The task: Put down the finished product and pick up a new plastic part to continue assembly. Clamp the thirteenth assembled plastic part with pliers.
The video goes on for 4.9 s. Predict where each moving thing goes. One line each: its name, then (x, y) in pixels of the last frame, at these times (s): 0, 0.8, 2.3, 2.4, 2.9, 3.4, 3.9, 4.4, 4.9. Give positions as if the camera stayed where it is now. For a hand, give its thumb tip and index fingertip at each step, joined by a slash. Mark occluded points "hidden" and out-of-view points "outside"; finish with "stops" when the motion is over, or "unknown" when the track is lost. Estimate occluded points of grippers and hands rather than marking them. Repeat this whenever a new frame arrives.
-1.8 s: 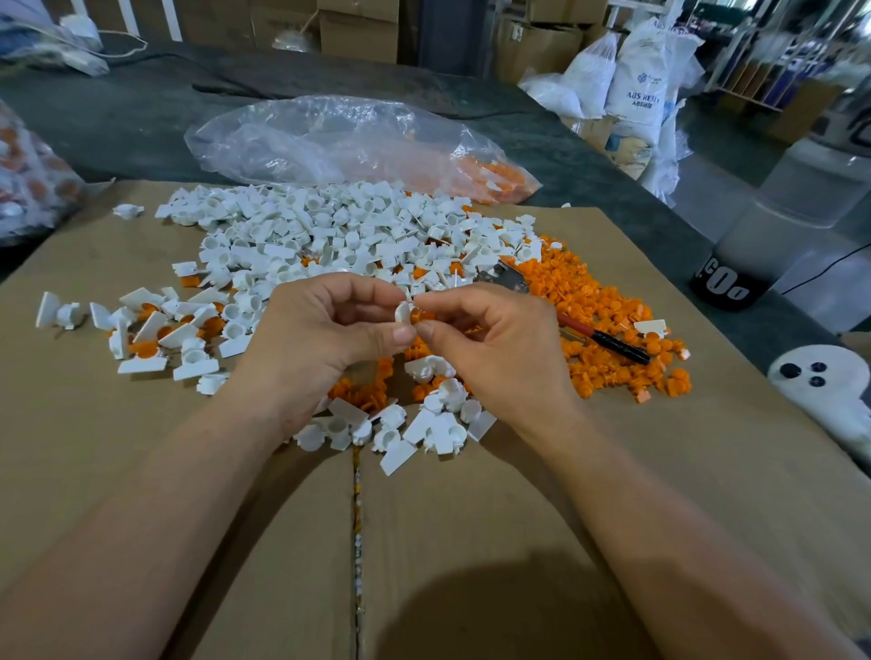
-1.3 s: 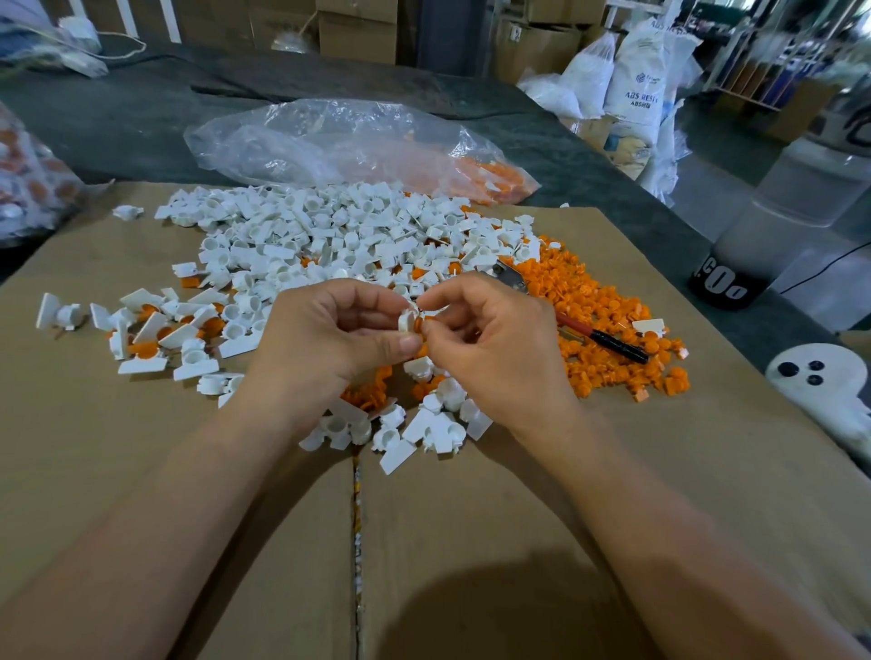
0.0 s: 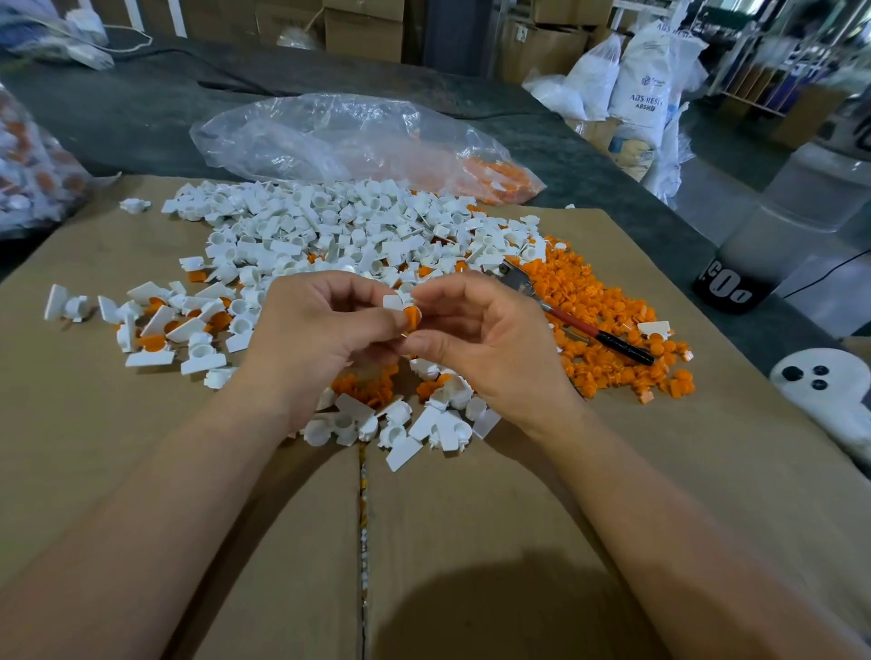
red-and-black-handled pliers: (555, 312) (555, 312) (555, 312) (555, 312) (555, 312) (555, 312) (555, 312) (555, 312) (529, 315)
left hand: (406, 320)/(405, 317) (406, 328)/(402, 319) (415, 327)/(410, 318) (417, 328)/(409, 318) (419, 333)/(409, 322) (414, 336)/(409, 329) (409, 333)/(405, 321) (416, 333)/(414, 326) (402, 315)/(395, 305)
right hand: (399, 342)/(407, 295) (413, 338)/(403, 303) (410, 342)/(412, 295) (411, 344)/(413, 297) (411, 342)/(416, 307) (410, 340)/(405, 291) (417, 321)/(408, 295) (422, 327)/(409, 315) (518, 326)/(559, 294)

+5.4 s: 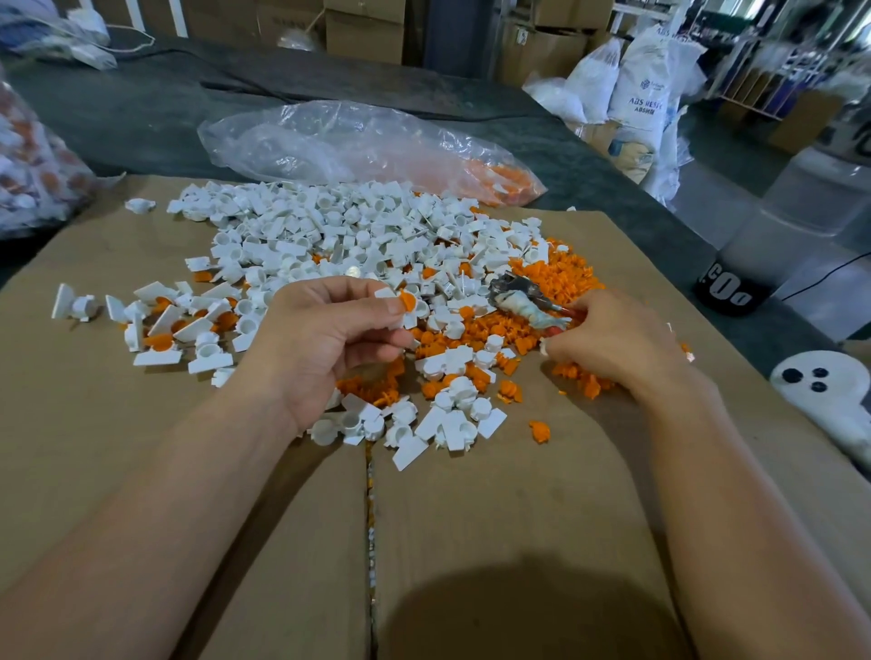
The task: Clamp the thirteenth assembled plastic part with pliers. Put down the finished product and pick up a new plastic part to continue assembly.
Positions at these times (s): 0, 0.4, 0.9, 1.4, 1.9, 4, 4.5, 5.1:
red-and-black-handled pliers: (542, 312) (542, 264) (457, 311) (457, 319) (445, 329) (544, 311) (540, 317) (562, 316)
white plastic clip: (392, 299) (384, 294) (363, 271) (366, 272) (357, 283) (230, 271) hidden hidden
orange plastic cap: (407, 301) (399, 294) (380, 268) (383, 272) (373, 282) hidden hidden hidden
left hand: (406, 314)/(399, 302) (399, 300)/(394, 298) (379, 274)/(376, 271) (384, 277)/(380, 275) (373, 290)/(372, 287) (239, 279)/(252, 243) (373, 325)/(369, 300) (376, 333)/(386, 321)
right hand: (545, 346)/(568, 337) (538, 285)/(542, 275) (459, 343)/(462, 315) (460, 355)/(478, 351) (441, 359)/(456, 355) (501, 329)/(550, 296) (494, 332)/(549, 311) (503, 284)/(512, 274)

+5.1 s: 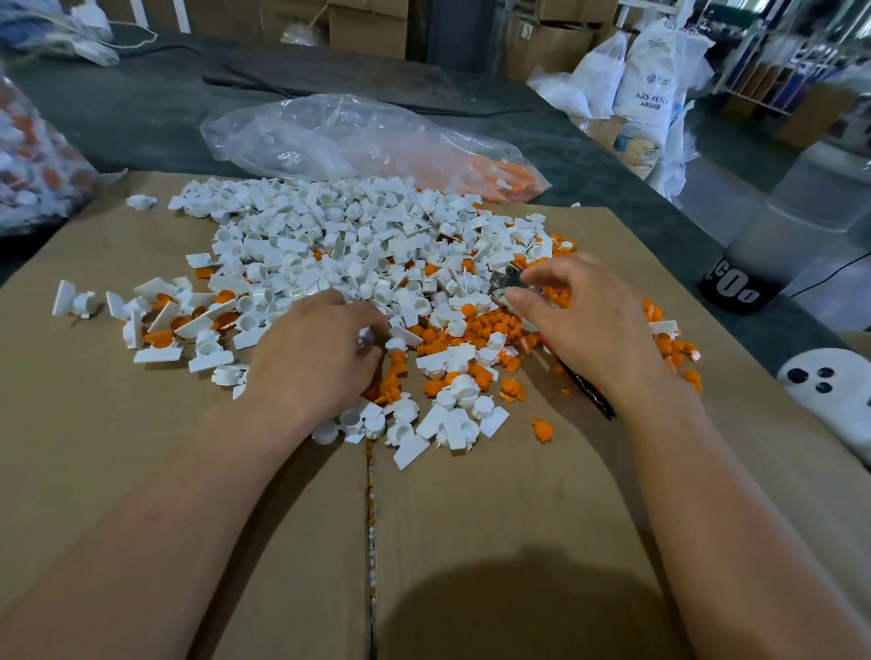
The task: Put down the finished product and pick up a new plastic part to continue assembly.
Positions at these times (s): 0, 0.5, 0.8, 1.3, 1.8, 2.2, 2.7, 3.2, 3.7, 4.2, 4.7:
white plastic clip: hidden hidden hidden (372, 338) (383, 317) (394, 307) (398, 297) (411, 305) (410, 314) stops
orange plastic cap: hidden hidden hidden hidden (446, 331) (439, 313) (434, 301) (427, 308) (425, 313) (424, 311) (425, 323)
left hand: (377, 330)/(388, 318) (374, 299)/(371, 308) (390, 331)/(387, 313) (395, 336)/(395, 334) (382, 322)/(390, 285) (398, 308)/(396, 296) (415, 315)/(404, 302) (421, 336)/(432, 283) (431, 340)/(427, 301) (431, 333)/(415, 301) (426, 336)/(430, 305)
right hand: (506, 281)/(515, 270) (437, 317)/(432, 332) (436, 332)/(418, 321) (443, 340)/(422, 330) (446, 325)/(427, 310) (442, 308)/(423, 291) (424, 307)/(418, 290) (419, 317)/(416, 304) (424, 310)/(418, 305) (422, 309)/(420, 316) (424, 322)/(444, 349)

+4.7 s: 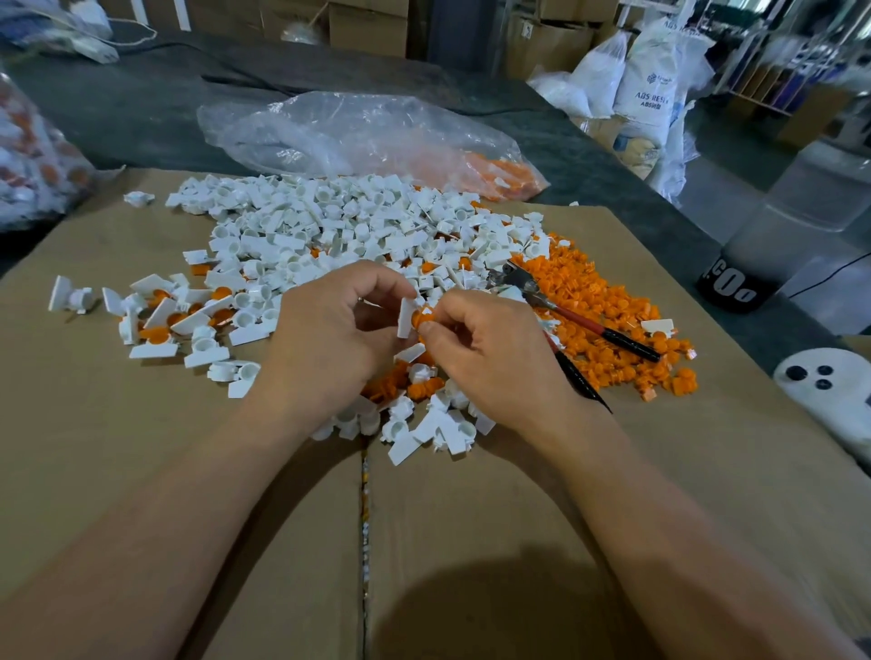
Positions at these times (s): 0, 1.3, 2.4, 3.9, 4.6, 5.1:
white plastic clip: (406, 317) (400, 298) (402, 301) (400, 311) stops
left hand: (421, 332)/(425, 301) (410, 311)/(411, 292) (417, 316)/(415, 308) (415, 333)/(408, 323) (420, 331)/(412, 321) (413, 334)/(411, 326)
right hand: (420, 318)/(439, 346) (411, 323)/(406, 271) (421, 323)/(426, 261) (415, 325)/(410, 274) (420, 330)/(419, 273) (420, 334)/(422, 272)

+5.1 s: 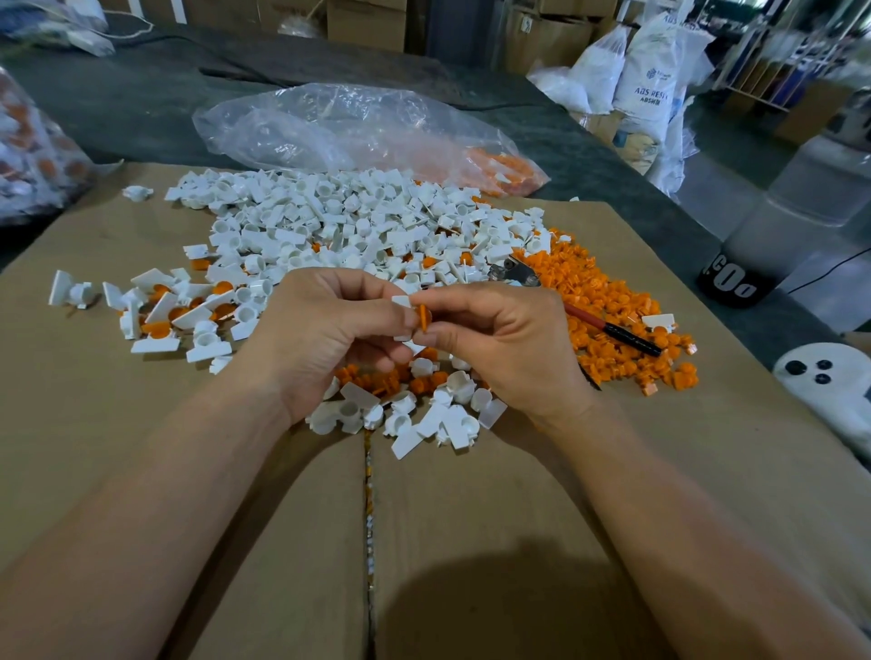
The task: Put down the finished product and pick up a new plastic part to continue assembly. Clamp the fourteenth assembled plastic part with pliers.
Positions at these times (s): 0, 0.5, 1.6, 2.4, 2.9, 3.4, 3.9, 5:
red-and-black-handled pliers: (569, 310) (569, 310) (549, 288) (460, 303) (461, 308) (460, 314) (455, 319) (498, 279)
white plastic clip: (404, 305) (404, 305) (387, 286) (362, 261) (365, 262) (365, 267) (361, 272) (372, 278)
orange plastic cap: (423, 317) (421, 314) (404, 286) (383, 259) (384, 261) (382, 266) (379, 272) (389, 279)
left hand: (416, 328)/(415, 319) (415, 325)/(411, 318) (404, 295)/(393, 288) (382, 263)/(375, 261) (382, 265)/(378, 264) (383, 272)/(379, 271) (378, 277)/(377, 276) (387, 285)/(379, 278)
right hand: (423, 327)/(425, 266) (415, 331)/(415, 268) (556, 315)/(565, 292) (468, 335)/(456, 300) (466, 345)/(482, 347) (460, 349)/(484, 351) (445, 351)/(471, 356) (473, 306)/(519, 318)

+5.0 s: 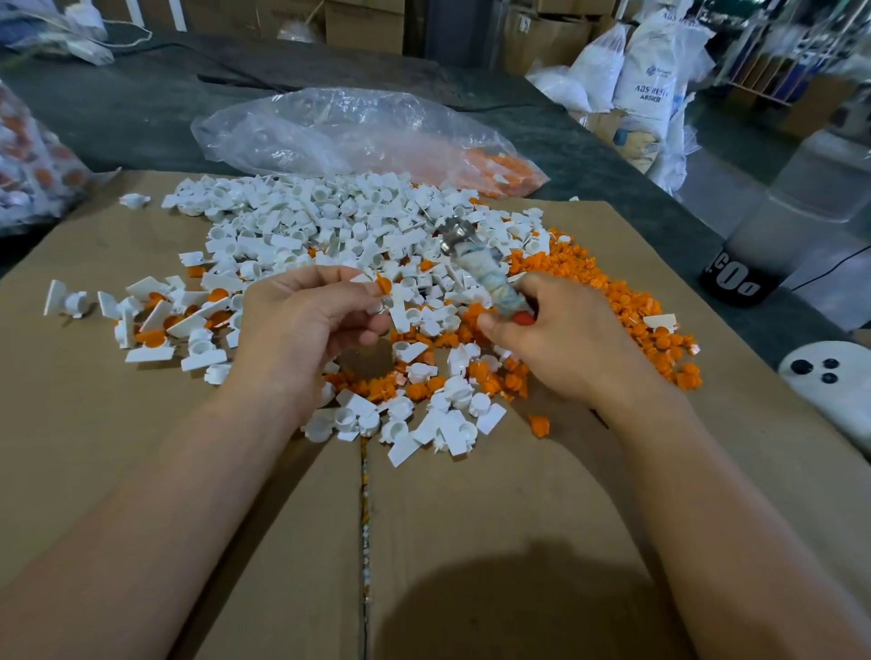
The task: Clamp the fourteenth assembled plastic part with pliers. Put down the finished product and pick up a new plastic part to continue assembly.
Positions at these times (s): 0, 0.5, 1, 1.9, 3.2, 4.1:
red-and-black-handled pliers: (494, 282) (515, 304) (515, 306) (510, 309) (492, 283) (492, 283)
white plastic clip: (366, 283) (375, 292) (299, 260) hidden hidden hidden
orange plastic cap: (382, 284) (389, 293) (307, 252) hidden hidden hidden
white plastic clip: hidden hidden hidden (325, 283) (401, 307) (416, 318)
left hand: (382, 290)/(372, 283) (378, 294)/(381, 285) (304, 264)/(300, 262) (312, 280)/(336, 260) (391, 291)/(405, 275) (410, 306)/(429, 293)
right hand: (469, 310)/(515, 322) (485, 326)/(534, 315) (479, 327)/(526, 294) (475, 322)/(519, 288) (470, 344)/(469, 348) (482, 312)/(477, 324)

